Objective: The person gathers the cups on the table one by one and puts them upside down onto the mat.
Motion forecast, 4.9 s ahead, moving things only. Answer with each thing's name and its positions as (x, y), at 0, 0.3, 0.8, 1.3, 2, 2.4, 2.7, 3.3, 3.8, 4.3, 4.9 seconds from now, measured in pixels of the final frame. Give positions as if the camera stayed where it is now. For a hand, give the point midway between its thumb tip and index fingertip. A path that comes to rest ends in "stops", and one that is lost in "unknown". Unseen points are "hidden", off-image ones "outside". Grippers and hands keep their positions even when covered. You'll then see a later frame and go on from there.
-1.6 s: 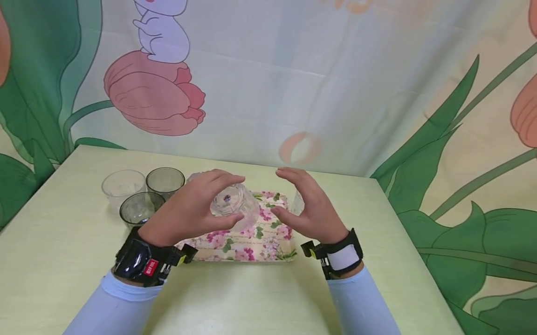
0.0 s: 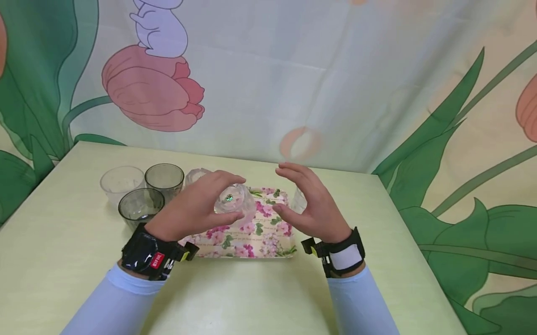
left hand: (241, 195) (243, 194) (248, 189) (246, 188) (241, 188) (240, 186) (240, 186) (240, 187) (239, 184) (242, 181) (244, 183)

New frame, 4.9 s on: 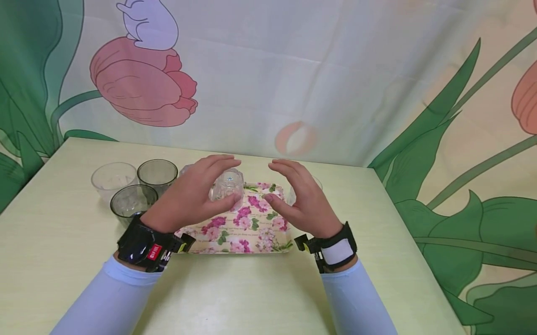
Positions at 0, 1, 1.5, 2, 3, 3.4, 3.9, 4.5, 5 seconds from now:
right hand: (263, 180) (263, 183) (264, 183) (264, 184) (264, 179) (274, 178) (280, 179) (284, 179) (286, 181)

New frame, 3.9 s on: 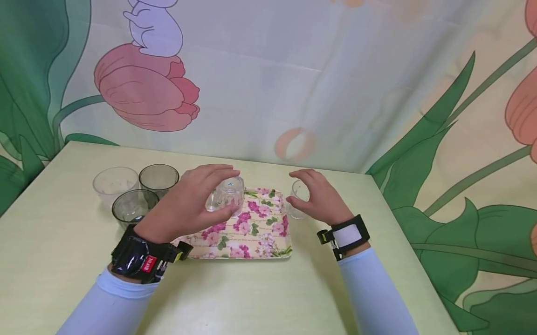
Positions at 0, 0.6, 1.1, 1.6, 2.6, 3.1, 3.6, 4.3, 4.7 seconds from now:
clear faceted glass cup: (301, 199) (301, 199) (301, 199) (301, 199) (301, 199) (303, 198) (300, 195) (294, 194) (287, 193)

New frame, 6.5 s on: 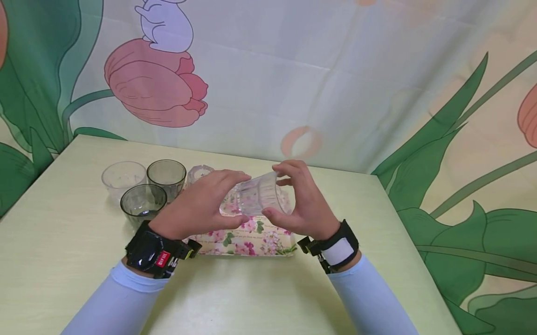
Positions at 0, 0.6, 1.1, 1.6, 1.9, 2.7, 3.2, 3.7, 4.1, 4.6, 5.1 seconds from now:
clear faceted glass cup: (259, 195) (256, 195) (257, 195) (258, 196) (258, 196) (258, 195) (256, 194) (251, 197) (249, 200) (244, 200) (243, 199)
right hand: (263, 186) (260, 188) (263, 194) (264, 195) (264, 195) (263, 195) (260, 194) (256, 198) (252, 200) (259, 194) (270, 184)

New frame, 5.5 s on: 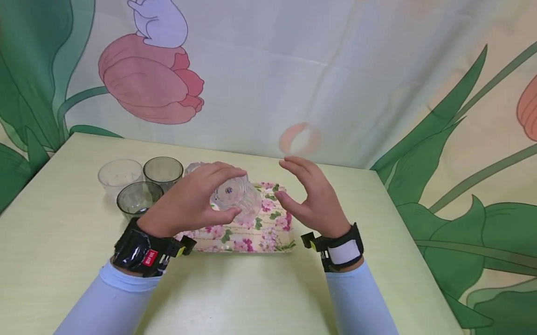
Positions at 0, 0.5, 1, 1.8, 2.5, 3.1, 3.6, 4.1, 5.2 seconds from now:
clear faceted glass cup: (237, 196) (240, 198) (249, 200) (261, 196) (267, 192) stops
left hand: (240, 190) (242, 191) (250, 194) (262, 191) (267, 191) (270, 192) (272, 189) (274, 188) (270, 186)

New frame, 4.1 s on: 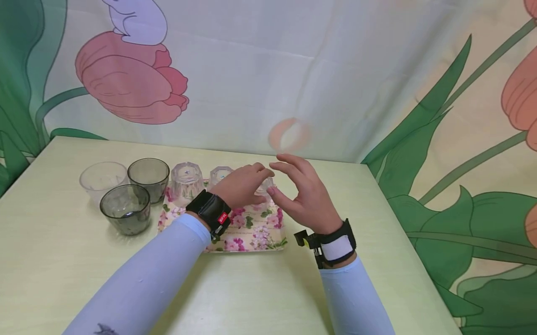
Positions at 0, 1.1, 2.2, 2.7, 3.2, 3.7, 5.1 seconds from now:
left hand: (264, 186) (260, 184) (247, 182) (237, 183) (233, 183) (232, 184) (222, 182)
right hand: (265, 177) (264, 178) (263, 177) (261, 178) (258, 183) stops

